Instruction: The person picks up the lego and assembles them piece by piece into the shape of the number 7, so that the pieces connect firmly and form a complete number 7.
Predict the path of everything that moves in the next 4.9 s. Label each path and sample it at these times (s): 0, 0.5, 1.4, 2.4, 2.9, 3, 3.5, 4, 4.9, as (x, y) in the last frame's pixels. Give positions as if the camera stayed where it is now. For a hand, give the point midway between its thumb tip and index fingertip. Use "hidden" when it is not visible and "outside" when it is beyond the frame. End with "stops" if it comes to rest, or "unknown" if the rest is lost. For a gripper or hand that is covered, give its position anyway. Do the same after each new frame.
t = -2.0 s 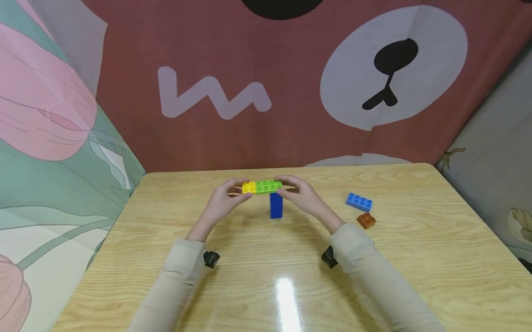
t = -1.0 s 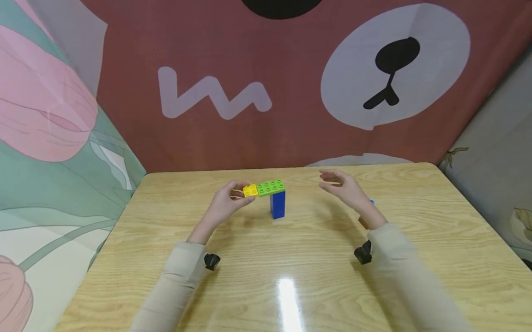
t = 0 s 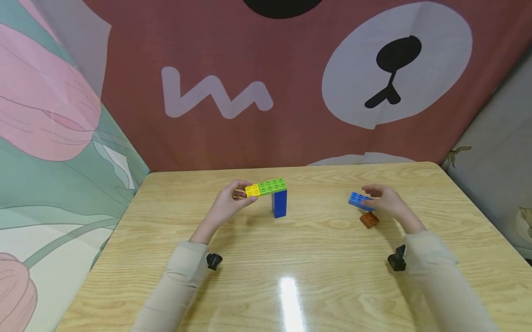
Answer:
dark blue lego column with green top: (278, 196) (278, 196) (278, 196) (278, 196) (278, 196) (278, 196) (278, 196) (278, 196) (277, 212)
light blue 2x4 lego brick: (362, 202) (363, 200) (344, 173) (269, 175) (259, 181) (259, 182) stops
right hand: (364, 194) (365, 202) (351, 173) (278, 173) (268, 178) (267, 179) (266, 181) (265, 184) (262, 186)

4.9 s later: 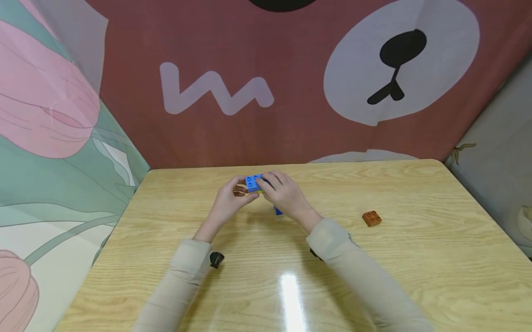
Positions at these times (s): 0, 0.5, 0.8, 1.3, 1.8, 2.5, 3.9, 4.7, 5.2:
dark blue lego column with green top: (278, 210) (278, 211) (278, 211) (280, 207) (279, 208) (280, 208) (285, 198) stops
right hand: (262, 184) (262, 184) (263, 184) (269, 182) (268, 183) (267, 183) (279, 181) (347, 189) (363, 204)

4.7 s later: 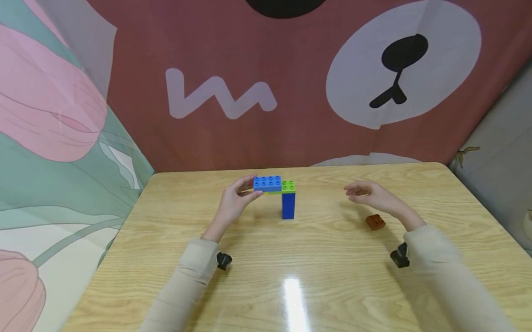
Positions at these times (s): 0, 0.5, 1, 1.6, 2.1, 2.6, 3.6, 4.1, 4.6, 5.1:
orange-brown 2x2 lego brick: (375, 222) (375, 222) (375, 222) (374, 221) (361, 199) (326, 175) (286, 181) stops
left hand: (261, 184) (261, 183) (261, 183) (260, 183) (261, 183) (261, 182) (261, 182) (268, 183) (279, 186) (279, 186)
right hand: (349, 192) (366, 207) (370, 214) (375, 221) (364, 198) (330, 174) (289, 179) (289, 180) (290, 182) (291, 186)

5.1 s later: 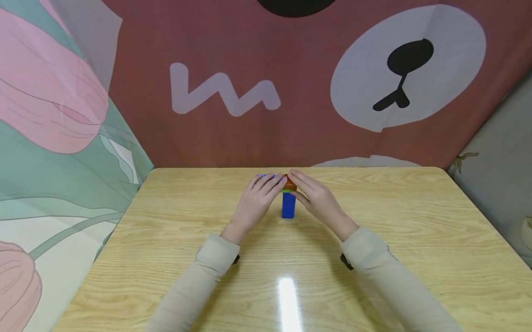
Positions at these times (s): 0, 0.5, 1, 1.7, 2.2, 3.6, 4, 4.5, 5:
dark blue lego column with green top: (288, 201) (288, 201) (288, 202) (288, 201) (288, 201) (294, 209) (292, 212) (289, 215) (289, 218)
yellow lego brick: hidden hidden hidden hidden hidden (268, 190) (267, 194) (266, 198) (265, 201)
light blue 2x4 lego brick: (264, 177) (265, 176) (264, 178) (270, 182) (269, 182) (273, 183) (272, 187) (271, 190) (271, 194)
left hand: (281, 185) (281, 185) (281, 185) (269, 177) (262, 180) (266, 185) (265, 189) (263, 193) (260, 193)
right hand: (293, 186) (293, 185) (293, 184) (294, 182) (295, 186) (301, 192) (298, 199) (296, 203) (296, 205)

